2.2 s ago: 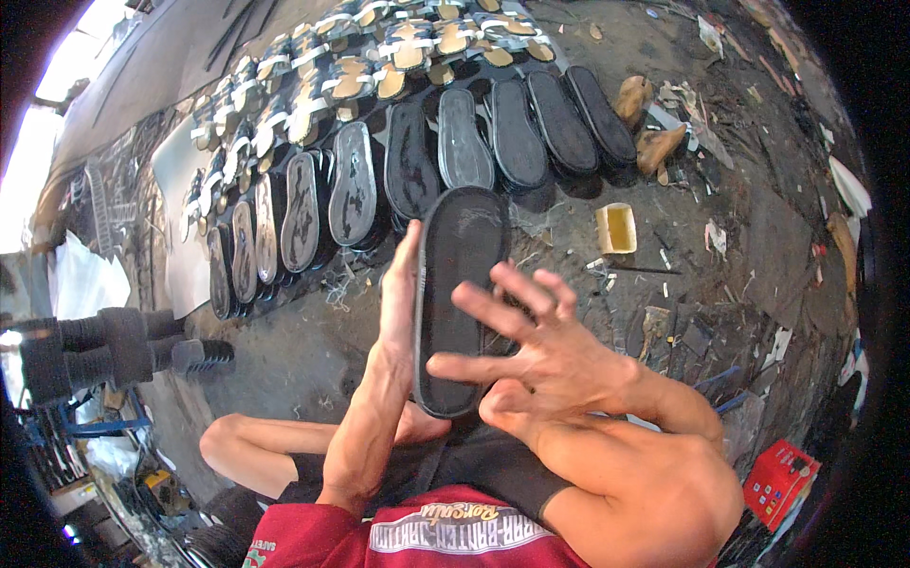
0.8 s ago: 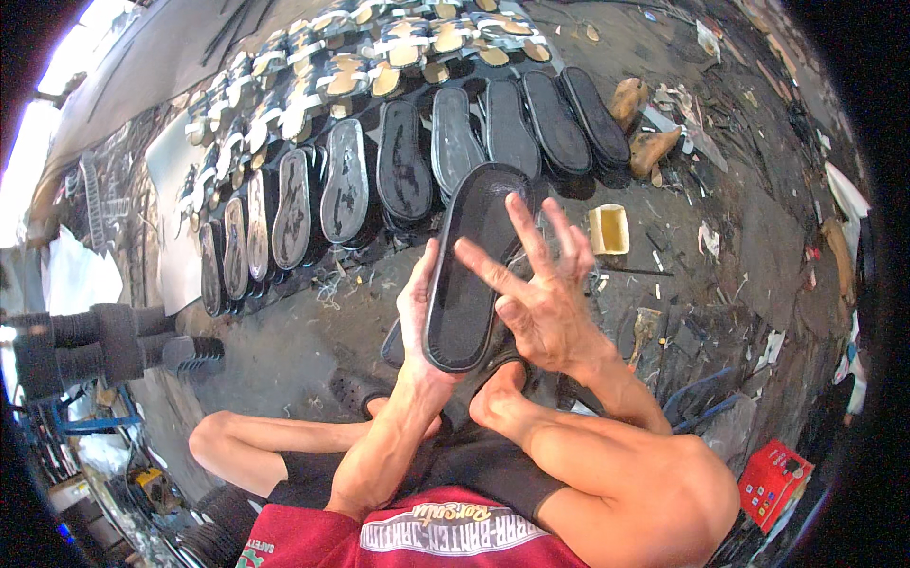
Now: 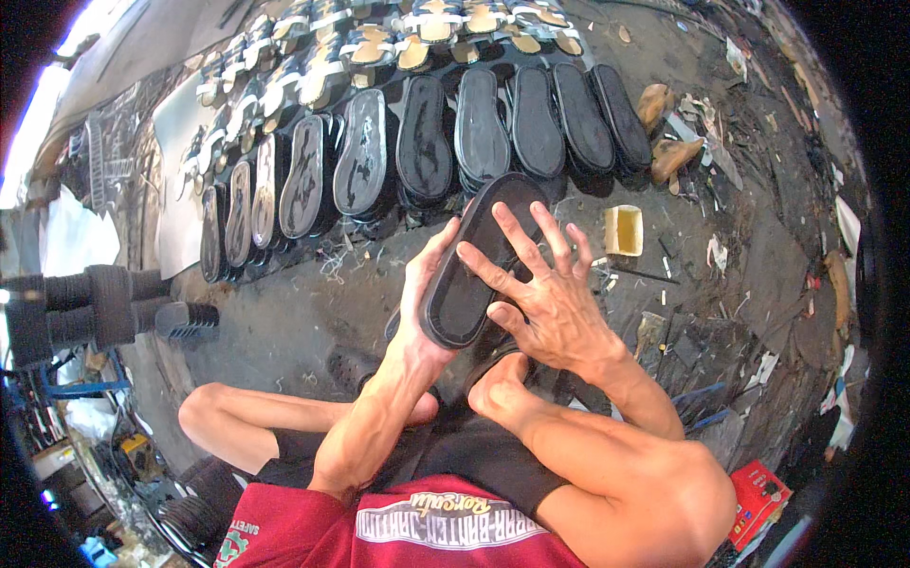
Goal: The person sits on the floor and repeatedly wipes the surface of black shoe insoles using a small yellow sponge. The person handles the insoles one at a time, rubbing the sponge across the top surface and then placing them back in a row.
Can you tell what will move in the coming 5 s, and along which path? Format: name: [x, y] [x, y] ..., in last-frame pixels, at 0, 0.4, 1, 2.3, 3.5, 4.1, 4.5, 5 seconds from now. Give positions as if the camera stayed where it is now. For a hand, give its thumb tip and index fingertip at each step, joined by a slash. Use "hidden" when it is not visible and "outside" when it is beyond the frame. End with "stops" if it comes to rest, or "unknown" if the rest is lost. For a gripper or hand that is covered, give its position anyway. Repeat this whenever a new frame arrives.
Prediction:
black shoe sole: [481, 260] [488, 265] [497, 277] [472, 309] [477, 324] [429, 340] [423, 342] [433, 335]
left hand: [442, 225]/[479, 212] [447, 241]/[476, 223] [463, 250]/[485, 221] [385, 239]/[437, 190] [427, 218]/[466, 204] [420, 218]/[468, 226] [430, 224]/[475, 231] [426, 216]/[469, 220]
right hand: [482, 316]/[465, 257] [476, 338]/[449, 287] [477, 352]/[440, 315] [457, 329]/[465, 220] [462, 292]/[458, 209] [477, 299]/[451, 237] [482, 314]/[452, 255] [469, 343]/[438, 288]

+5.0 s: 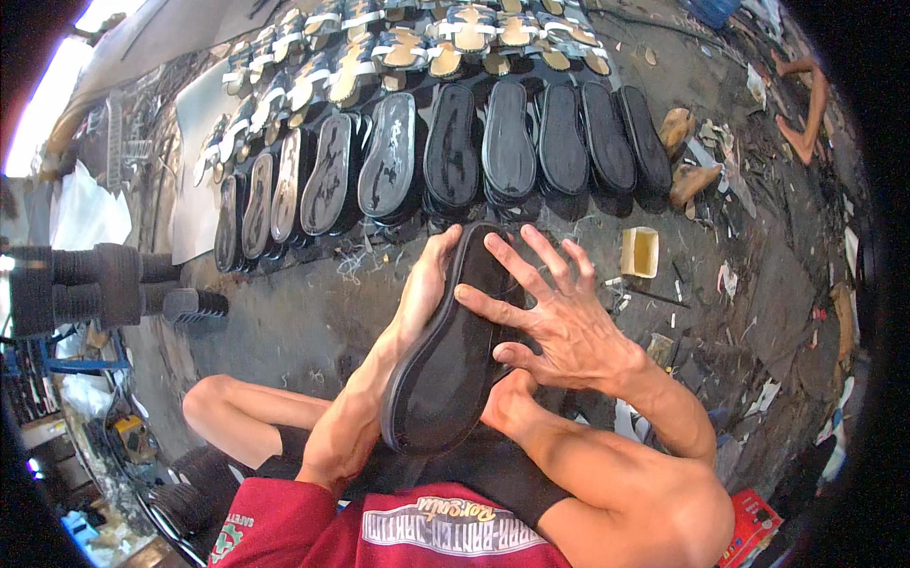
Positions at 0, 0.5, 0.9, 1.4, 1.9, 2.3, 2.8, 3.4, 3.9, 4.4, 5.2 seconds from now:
black shoe sole: [451, 344] [448, 297] [471, 246] [473, 256] [476, 271] [477, 271] [451, 258] [465, 250] [519, 251] [504, 265] [506, 274]
left hand: [453, 226]/[494, 232] [380, 196]/[440, 178] [429, 248]/[499, 224] [430, 245]/[484, 228] [435, 255]/[484, 246] [434, 254]/[485, 246] [407, 246]/[476, 236] [420, 237]/[481, 232] [468, 238]/[514, 229] [462, 249]/[509, 240] [460, 254]/[504, 243]
right hand: [489, 355]/[461, 298] [476, 426]/[435, 365] [540, 342]/[510, 239] [484, 345]/[476, 268] [486, 330]/[482, 256] [475, 352]/[460, 283] [663, 254]/[653, 222] [661, 281]/[645, 272] [554, 341]/[499, 274] [527, 303]/[522, 230] [484, 367]/[459, 308]

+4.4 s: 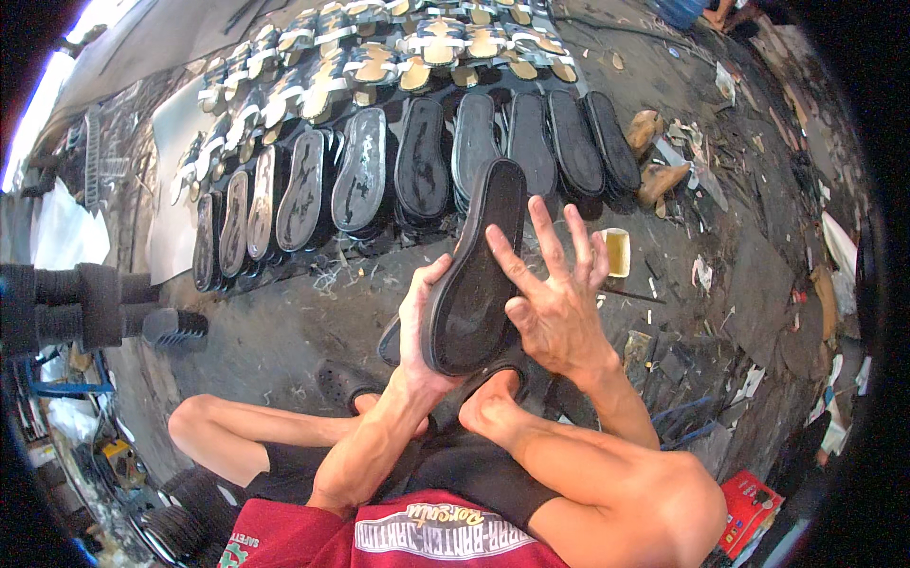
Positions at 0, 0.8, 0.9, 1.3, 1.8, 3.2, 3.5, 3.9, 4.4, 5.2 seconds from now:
black shoe sole: [476, 270] [478, 279] [479, 284] [482, 288] [459, 273] [614, 132] stops
black shoe sole: [391, 341] [391, 341] [391, 341] [391, 341] [391, 341] [391, 341] [391, 341] [441, 289] [437, 306] [489, 301]
left hand: [435, 256]/[480, 246] [433, 262]/[475, 249] [435, 264]/[476, 250] [432, 262]/[473, 250] [418, 259]/[461, 255] [405, 323]/[397, 295] [433, 342]/[397, 283] [437, 320]/[401, 269] [381, 275]/[440, 262] [450, 307]/[446, 230]
right hand: [500, 305]/[492, 236] [461, 370]/[435, 314] [461, 375]/[431, 322] [494, 399]/[459, 340] [476, 363]/[452, 318] [615, 170]/[661, 141] [623, 211]/[663, 186] [608, 259]/[618, 243] [640, 279]/[625, 266] [485, 310]/[499, 225]

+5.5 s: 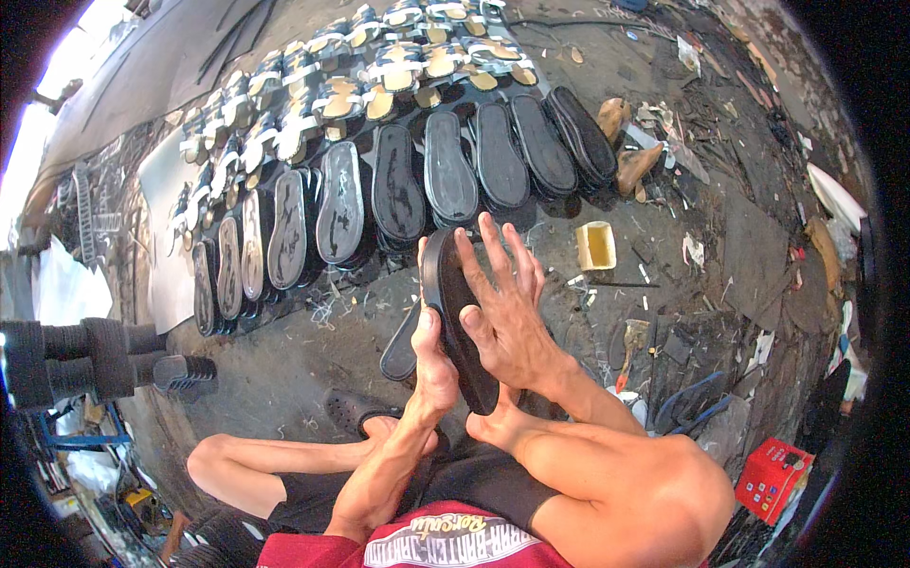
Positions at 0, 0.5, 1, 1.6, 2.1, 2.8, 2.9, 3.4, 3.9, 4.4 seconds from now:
black shoe sole: [459, 319] [458, 332] [454, 347] [443, 355] [442, 350] [440, 342] [441, 342] [456, 350] [422, 314] [398, 300]
left hand: [425, 303]/[428, 247] [417, 289]/[458, 270] [414, 277]/[465, 270] [413, 279]/[463, 275] [411, 278]/[454, 273] [407, 270]/[456, 270] [408, 270]/[457, 271] [438, 284]/[470, 288] [383, 306]/[437, 303] [359, 301]/[408, 283]
right hand: [456, 312]/[460, 236] [463, 302]/[449, 243] [466, 315]/[443, 268] [460, 349]/[431, 305] [458, 378]/[423, 336] [452, 433]/[412, 406] [452, 433]/[412, 408] [474, 405]/[407, 406] [572, 262]/[586, 222] [619, 254]/[611, 243]

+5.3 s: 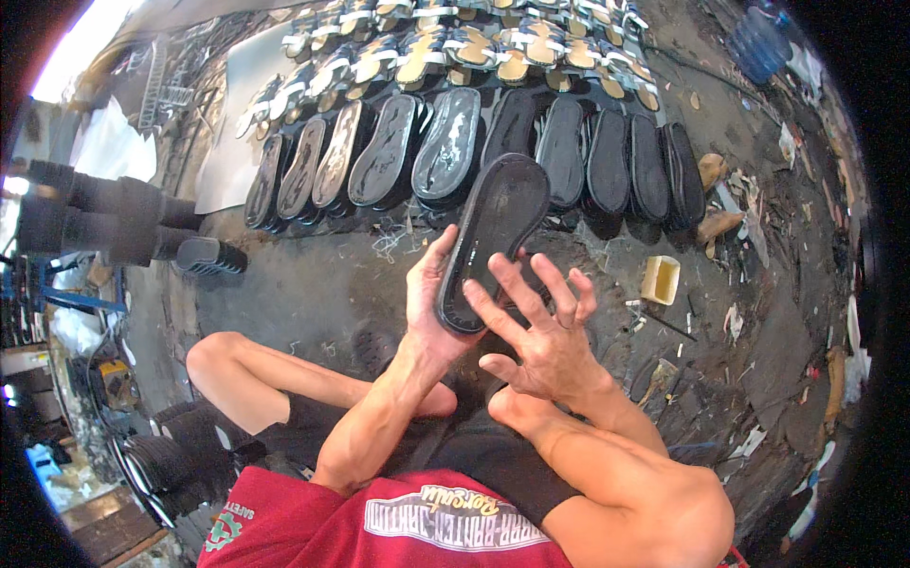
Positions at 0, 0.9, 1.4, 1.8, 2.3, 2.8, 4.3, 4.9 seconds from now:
black shoe sole: [492, 243] [496, 269] [507, 285] [504, 312] [519, 265] [496, 280] [449, 341] [457, 303]
left hand: [449, 232]/[498, 227] [460, 244]/[499, 238] [468, 250]/[503, 253] [477, 260]/[515, 264] [450, 276]/[477, 202] [433, 232]/[495, 200] [466, 224]/[507, 237] [440, 192]/[497, 201]
right hand: [481, 351]/[478, 283] [484, 339]/[468, 285] [486, 351]/[460, 317] [506, 355]/[477, 330] [503, 306]/[534, 202] [490, 306]/[502, 221] [510, 311]/[487, 252] [525, 362]/[504, 281]

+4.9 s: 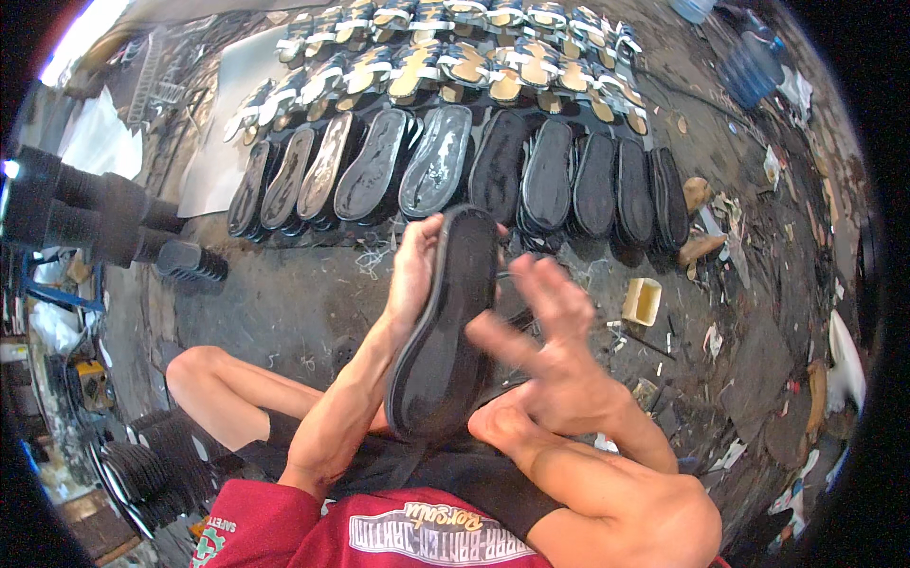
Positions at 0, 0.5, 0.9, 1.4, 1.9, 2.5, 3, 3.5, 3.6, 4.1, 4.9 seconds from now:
black shoe sole: [448, 325] [452, 317] [465, 305] [505, 317] [497, 322] [497, 324] [495, 323] [499, 313] [499, 312] [506, 317] [489, 302]
left hand: [435, 212]/[491, 224] [422, 275]/[470, 283] [437, 277]/[489, 283] [482, 290]/[531, 299] [474, 297]/[524, 307] [476, 295]/[520, 300] [478, 289]/[512, 292] [480, 279]/[514, 279] [480, 277]/[516, 278] [483, 283]/[509, 277] [459, 268]/[499, 264]
right hand: [518, 387]/[498, 307] [658, 315]/[651, 302] [675, 328]/[663, 311] [580, 327]/[551, 266] [554, 312]/[553, 250] [527, 337]/[520, 283] [515, 355]/[504, 301] [500, 373]/[489, 314] [496, 378]/[484, 320] [478, 412]/[454, 360] [512, 365]/[498, 315]

